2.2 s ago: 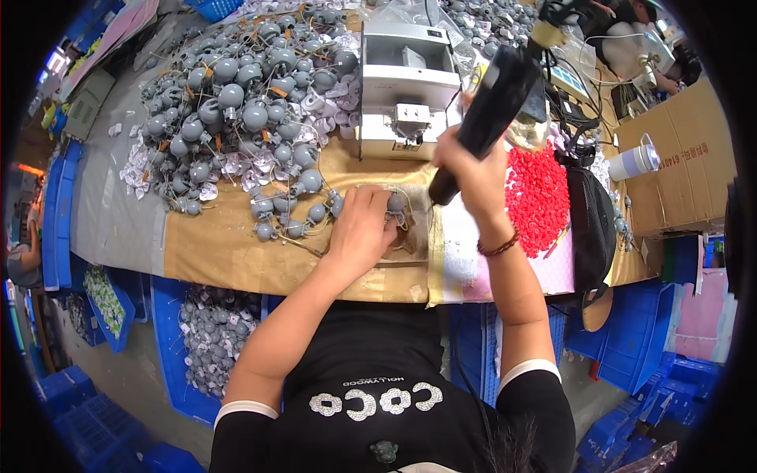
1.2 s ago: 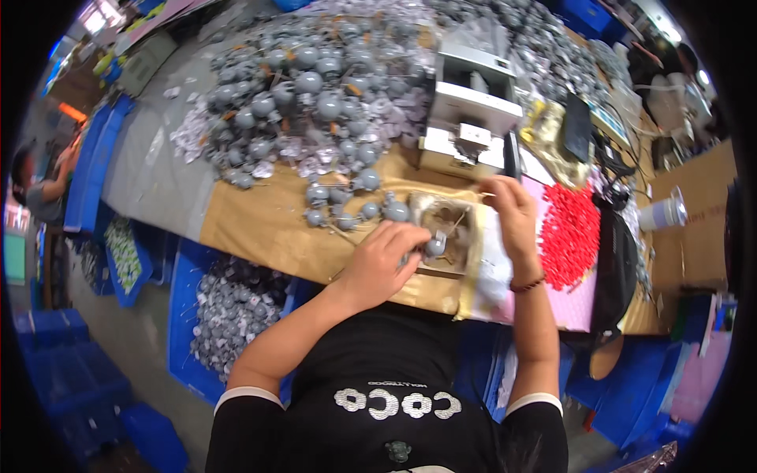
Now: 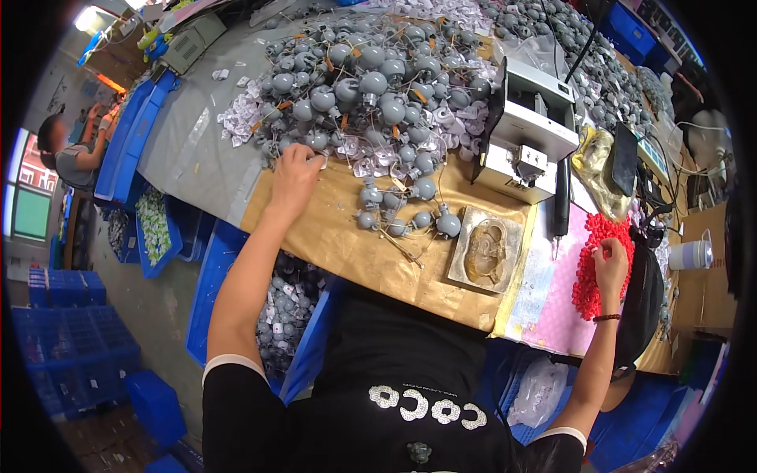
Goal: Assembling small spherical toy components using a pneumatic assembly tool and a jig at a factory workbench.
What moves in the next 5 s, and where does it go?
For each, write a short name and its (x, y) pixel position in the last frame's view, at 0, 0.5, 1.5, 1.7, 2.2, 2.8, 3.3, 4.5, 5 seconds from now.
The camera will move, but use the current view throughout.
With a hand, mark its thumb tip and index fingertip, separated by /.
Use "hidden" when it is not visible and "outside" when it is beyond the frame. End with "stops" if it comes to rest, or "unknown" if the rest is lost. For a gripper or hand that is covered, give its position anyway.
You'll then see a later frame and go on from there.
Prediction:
gray ball with cord: (448, 225) (448, 225) (445, 215) (453, 204) (448, 172) (429, 192) (440, 224) hidden (525, 264)
small white plastic plate: (321, 162) (453, 244) (485, 243) stops
tiny red plastic piece: (600, 247) (563, 240) (508, 245) (489, 246) (489, 246) (489, 246) (489, 246) hidden hidden
left hand: (313, 173)/(320, 160) (438, 258)/(458, 245) (424, 227)/(452, 208) (439, 212)/(463, 186) (436, 187)/(453, 155) (442, 198)/(444, 169) (466, 230)/(458, 211) (457, 268)/(470, 250) (470, 265)/(486, 244)
right hand: (602, 250)/(605, 248) (564, 251)/(567, 247) (490, 260)/(490, 247) (486, 255)/(504, 220) (452, 212)/(469, 163) (479, 168)/(477, 149) (500, 189)/(492, 169) (497, 273)/(491, 250) (526, 274)/(527, 252)

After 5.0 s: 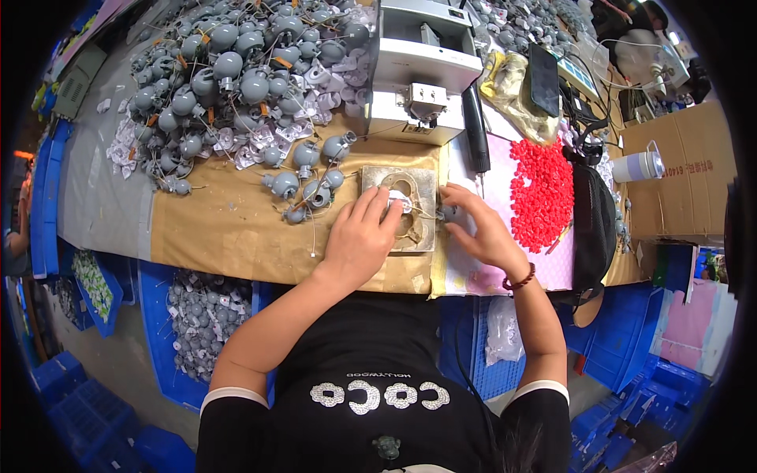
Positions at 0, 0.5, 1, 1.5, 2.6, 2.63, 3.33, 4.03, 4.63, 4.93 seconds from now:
black powered screwdriver: (475, 132) (475, 132) (475, 132) (475, 132) (510, 24) (488, 25) (490, 107) (592, 7) (503, 14) (492, 58)
gray ball with cord: (448, 213) (435, 203) (420, 193) (414, 186) (407, 195) stops
left hand: (385, 229)/(396, 202) (383, 234)/(397, 205) (381, 230)/(396, 207) (396, 215)/(400, 190) stops
right hand: (453, 222)/(447, 199) (451, 200)/(449, 191) (421, 203)/(415, 174) (408, 197)/(407, 169) (439, 42)/(468, 7) (431, 40)/(457, 5) (404, 156)/(433, 116) outside (433, 37)/(459, 7) (412, 99)/(436, 75)

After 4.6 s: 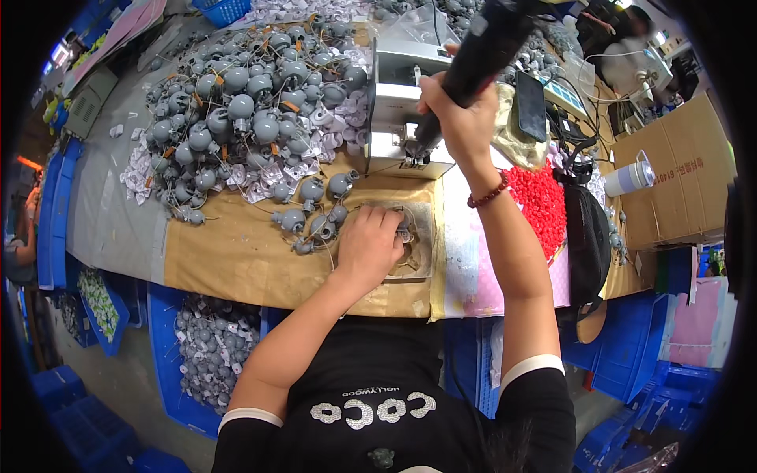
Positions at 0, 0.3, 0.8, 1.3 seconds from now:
black powered screwdriver: (479, 59) (467, 104) (470, 157) (462, 188)
right hand: (421, 83)/(444, 51) (404, 142)/(424, 119) (397, 196)/(411, 186) (395, 220)/(412, 163)

